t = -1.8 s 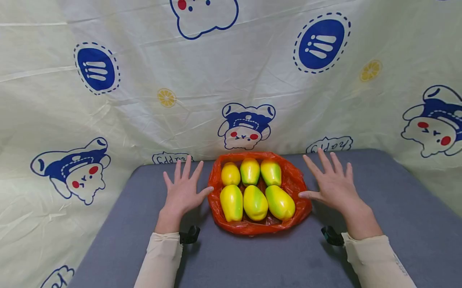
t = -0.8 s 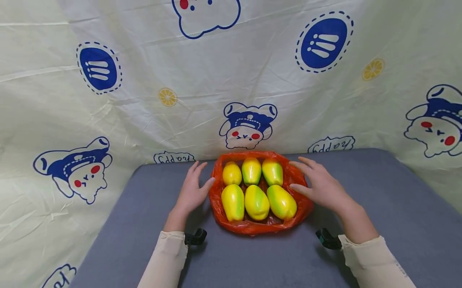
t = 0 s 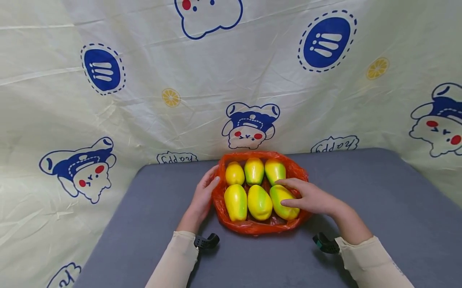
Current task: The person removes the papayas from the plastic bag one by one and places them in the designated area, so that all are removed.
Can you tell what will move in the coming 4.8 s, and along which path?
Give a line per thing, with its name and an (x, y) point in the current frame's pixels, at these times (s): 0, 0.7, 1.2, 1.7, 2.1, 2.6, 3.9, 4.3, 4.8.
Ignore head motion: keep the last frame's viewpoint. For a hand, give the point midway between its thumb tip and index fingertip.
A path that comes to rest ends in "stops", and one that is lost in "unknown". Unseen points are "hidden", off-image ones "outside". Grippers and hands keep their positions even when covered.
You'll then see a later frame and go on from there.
yellow-green papaya: (284, 202) (283, 203) (285, 201) (287, 192) (293, 180) (305, 167) (321, 174) stops
right hand: (286, 192) (284, 200) (284, 200) (289, 188) (296, 177) (310, 164) (324, 171) stops

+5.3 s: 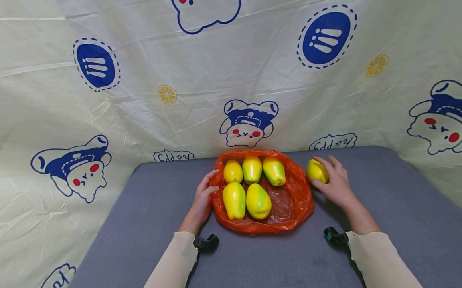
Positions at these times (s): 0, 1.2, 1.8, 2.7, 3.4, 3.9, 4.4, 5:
yellow-green papaya: (258, 201) (258, 201) (258, 201) (259, 201) (260, 202) (262, 198) (269, 183) (284, 168)
right hand: (320, 167) (288, 170) (270, 188) (262, 199) (263, 200) (266, 195) (274, 181) (291, 166)

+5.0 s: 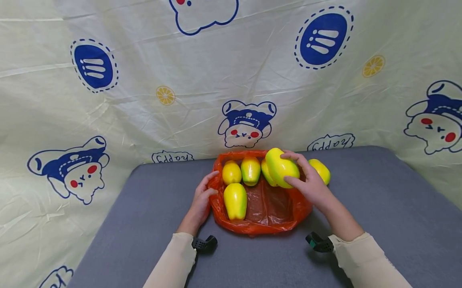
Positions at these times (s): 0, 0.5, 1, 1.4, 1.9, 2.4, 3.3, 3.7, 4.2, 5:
yellow-green papaya: (282, 168) (304, 155) (321, 152) (329, 154) (335, 158) (341, 162) (341, 173) stops
right hand: (290, 166) (311, 153) (328, 148) (337, 149) (343, 153) (348, 157) (347, 167) (346, 168) (346, 165) (333, 152)

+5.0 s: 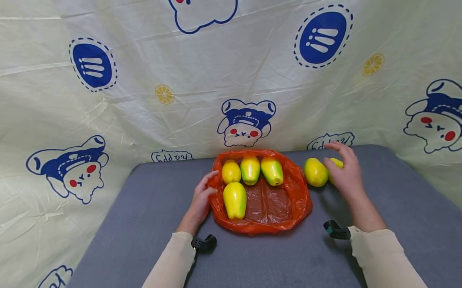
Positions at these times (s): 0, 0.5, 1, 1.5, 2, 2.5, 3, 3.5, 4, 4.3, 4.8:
right hand: (332, 151) (314, 149) (296, 154) (276, 165) (258, 179) (251, 191) (245, 193) (243, 197) (244, 198) (243, 198) (247, 191)

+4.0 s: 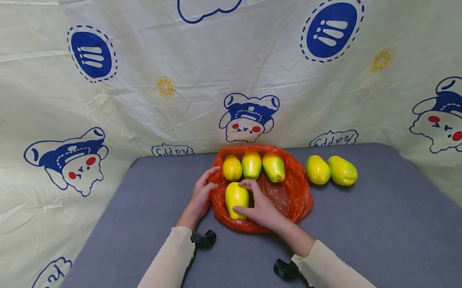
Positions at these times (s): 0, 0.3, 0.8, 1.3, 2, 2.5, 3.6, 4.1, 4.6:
long yellow-green papaya: (237, 201) (237, 201) (243, 196) (261, 182) (298, 177) (329, 181) (348, 193) (348, 195) (354, 198)
right hand: (245, 195) (244, 195) (248, 188) (265, 169) (298, 166) (325, 171) (342, 182) stops

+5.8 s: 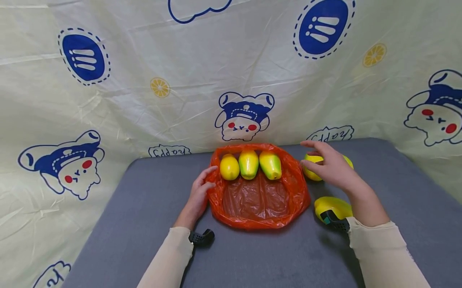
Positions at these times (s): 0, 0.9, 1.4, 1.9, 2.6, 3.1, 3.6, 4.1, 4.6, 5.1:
left hand: (225, 174) (224, 174) (224, 174) (224, 174) (224, 174) (223, 172) (220, 170) (224, 166) (237, 157) (241, 160)
right hand: (307, 153) (289, 155) (292, 159) (293, 161) stops

